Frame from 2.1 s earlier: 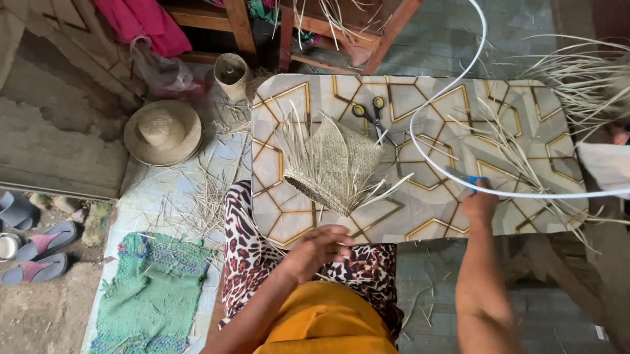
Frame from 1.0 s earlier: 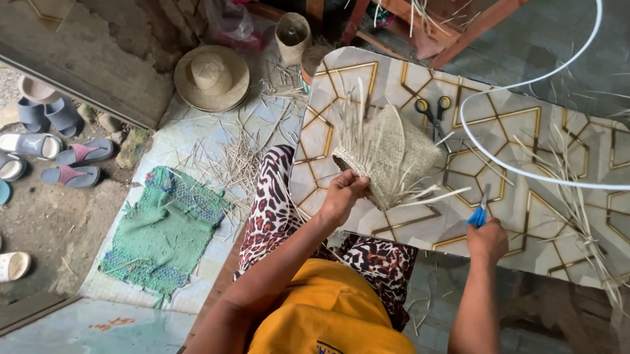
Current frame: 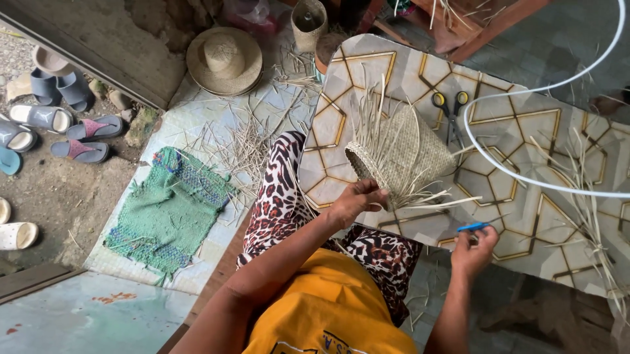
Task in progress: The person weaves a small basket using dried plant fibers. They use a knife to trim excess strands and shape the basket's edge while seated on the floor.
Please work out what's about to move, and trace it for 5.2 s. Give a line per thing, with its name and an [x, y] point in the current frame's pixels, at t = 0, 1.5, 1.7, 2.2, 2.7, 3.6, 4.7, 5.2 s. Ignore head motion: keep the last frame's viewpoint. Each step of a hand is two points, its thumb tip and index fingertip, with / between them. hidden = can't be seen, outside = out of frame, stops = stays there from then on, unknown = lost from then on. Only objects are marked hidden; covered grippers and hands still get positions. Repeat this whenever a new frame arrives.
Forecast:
small woven straw basket: [401, 156] [385, 184] [384, 184] [384, 187] [387, 188] [389, 186] [380, 173] [379, 172]
blue-handled scissors: [472, 227] [404, 211] [401, 211] [403, 211] [402, 209] [404, 202] [495, 212] [504, 202]
left hand: [389, 193]/[383, 194] [380, 173]/[386, 164] [380, 172]/[386, 165] [379, 174]/[384, 165] [383, 176]/[389, 167] [384, 172]/[393, 164] [345, 153]/[349, 145] [346, 155]/[349, 145]
right hand: [466, 233]/[486, 228] [409, 233]/[420, 204] [406, 231]/[417, 203] [411, 230]/[421, 204] [405, 224]/[419, 200] [412, 218]/[421, 200] [482, 222]/[496, 220] [502, 210]/[506, 204]

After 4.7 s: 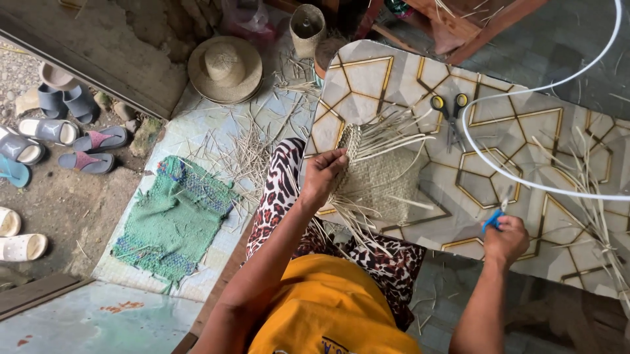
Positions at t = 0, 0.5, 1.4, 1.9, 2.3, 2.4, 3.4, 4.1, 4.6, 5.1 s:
blue-handled scissors: [496, 214] [505, 204] [499, 224] stops
black and yellow scissors: [451, 117] [451, 117] [468, 144] [417, 229] [371, 254] [364, 260] [401, 211] [389, 216] stops
left hand: [343, 160]/[346, 152] [343, 163]/[346, 152] [397, 182]/[402, 174] [385, 234]/[391, 241] [349, 247]/[349, 257] [339, 251]/[333, 262] [352, 173]/[354, 174] [358, 184]/[361, 175] [363, 186]/[366, 177] [366, 191]/[369, 183]
right hand: [484, 224]/[498, 222] [504, 212]/[508, 205] [451, 175]/[452, 178] [440, 232]/[443, 220] [390, 254]/[389, 242] [380, 267]/[381, 250] [400, 230]/[414, 203] [396, 229]/[404, 207] [403, 232]/[406, 209] [406, 231]/[409, 212]

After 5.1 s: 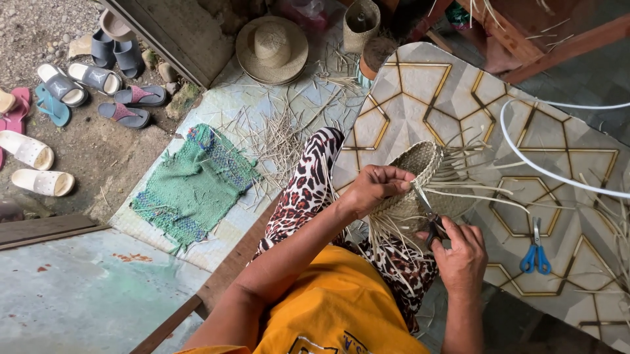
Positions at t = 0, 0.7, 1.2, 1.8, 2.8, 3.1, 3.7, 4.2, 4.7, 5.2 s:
small woven straw basket: [419, 191] [414, 193] [412, 197] [414, 198] [417, 204] [417, 204] [414, 203] [409, 197] [409, 198] [402, 201]
black and yellow scissors: [431, 216] [440, 226] [432, 225] [427, 220] stops
left hand: [408, 187]/[413, 180] [405, 185]/[410, 177] [403, 191]/[408, 185] [404, 192]/[410, 183] [411, 198]/[415, 190] [410, 196]/[415, 188] [407, 196]/[411, 188] [394, 175]/[397, 168] [397, 181]/[397, 174] [402, 188]/[405, 181]
right hand: [437, 237]/[445, 218] [428, 244]/[453, 227] [439, 238]/[445, 221] [419, 234]/[444, 217] [417, 238]/[444, 220] [417, 235]/[442, 220] [416, 233]/[440, 223] [409, 235]/[431, 216] [412, 236]/[436, 219] [411, 234]/[436, 218]

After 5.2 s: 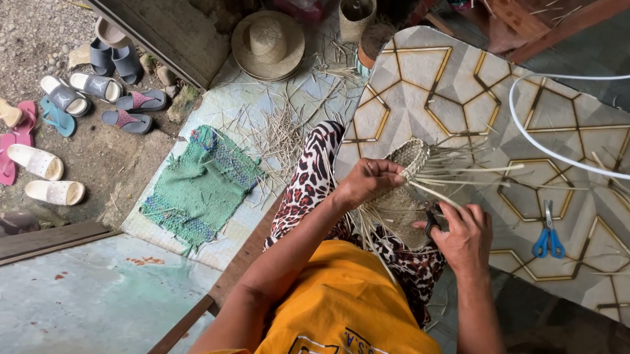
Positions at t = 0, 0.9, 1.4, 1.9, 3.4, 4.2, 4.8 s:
black and yellow scissors: [429, 213] [432, 212] [438, 221] [433, 216] [433, 215] [438, 222] [440, 226]
left hand: [402, 179]/[405, 171] [406, 185]/[411, 176] [398, 179]/[403, 169] [399, 180]/[405, 170] [406, 193]/[413, 182] [402, 176]/[408, 168] [400, 183]/[404, 174]
right hand: [415, 225]/[440, 207] [418, 223]/[443, 209] [425, 236]/[451, 220] [418, 232]/[445, 215] [416, 228]/[449, 214] [421, 235]/[447, 221] [424, 237]/[451, 223]

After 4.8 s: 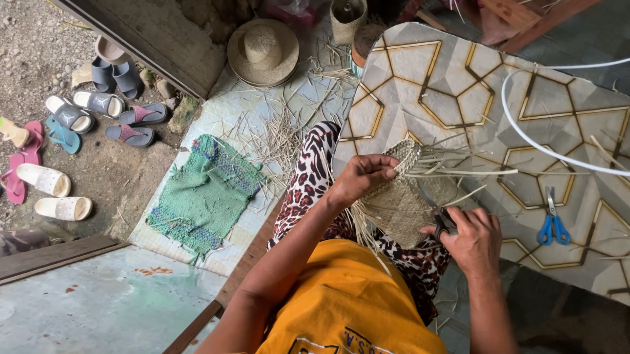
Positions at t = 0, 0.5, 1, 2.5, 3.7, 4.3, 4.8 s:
right hand: [422, 228]/[449, 213] [427, 219]/[445, 205] [418, 220]/[444, 208] [418, 225]/[447, 211] [409, 230]/[440, 219] [421, 237]/[451, 222] [422, 233]/[450, 218]

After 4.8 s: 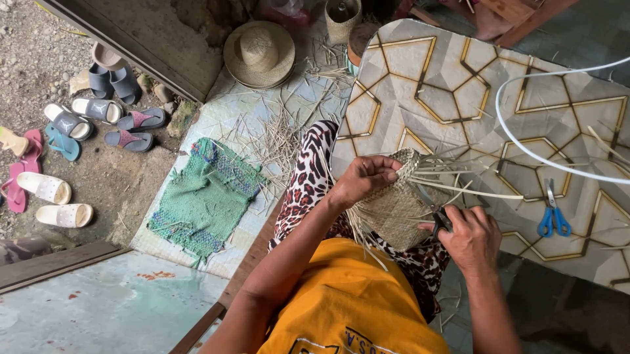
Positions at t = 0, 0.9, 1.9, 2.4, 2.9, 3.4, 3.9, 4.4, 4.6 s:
black and yellow scissors: [435, 213] [438, 213] [439, 214] [433, 210] [430, 209] [427, 211] [424, 207] [419, 205] [428, 214]
right hand: [422, 228]/[450, 213] [432, 226]/[454, 211] [431, 227]/[454, 213] [436, 219]/[448, 206] [422, 217]/[446, 210] [418, 221]/[446, 213] [408, 222]/[442, 216] [403, 219]/[433, 214] [409, 239]/[442, 227]

